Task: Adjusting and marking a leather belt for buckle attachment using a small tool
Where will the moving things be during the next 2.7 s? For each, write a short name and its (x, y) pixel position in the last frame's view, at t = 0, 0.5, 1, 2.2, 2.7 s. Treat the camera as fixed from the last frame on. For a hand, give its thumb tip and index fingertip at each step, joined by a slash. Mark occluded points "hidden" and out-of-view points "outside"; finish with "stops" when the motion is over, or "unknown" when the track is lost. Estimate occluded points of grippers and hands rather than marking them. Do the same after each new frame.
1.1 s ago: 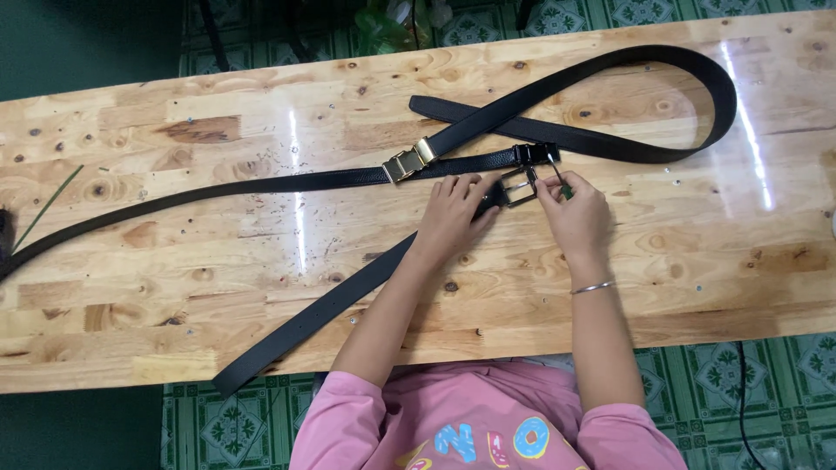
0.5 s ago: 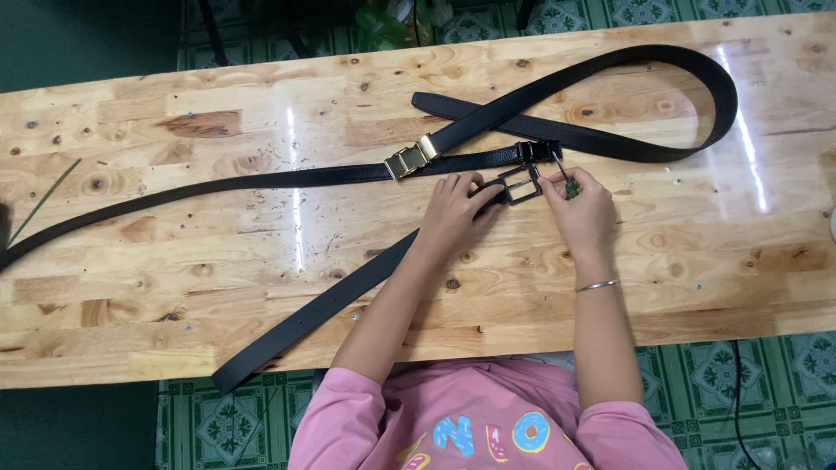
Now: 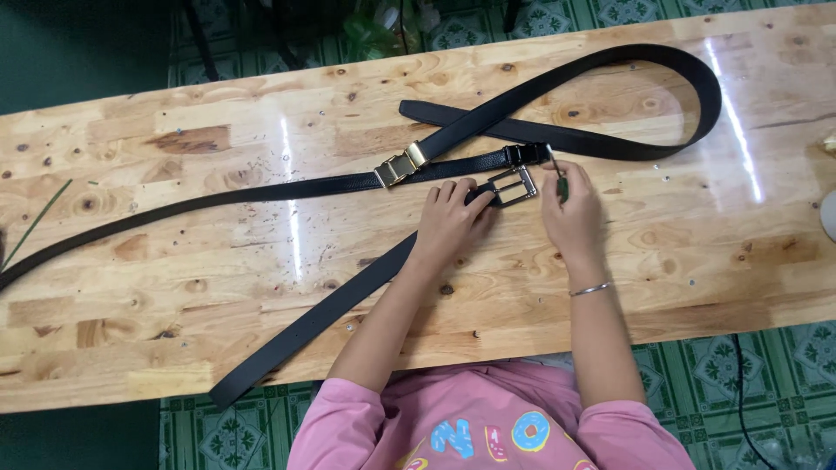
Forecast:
small green-handled screwdriver: (560, 181) (525, 207) (509, 211) (508, 216) (525, 202)
left hand: (491, 205)/(489, 195) (488, 212)/(486, 194) (487, 213)/(472, 171) stops
right hand: (544, 181)/(541, 168) (513, 211)/(513, 204) (500, 212)/(495, 207) (495, 215)/(492, 213) (515, 201)/(517, 184)

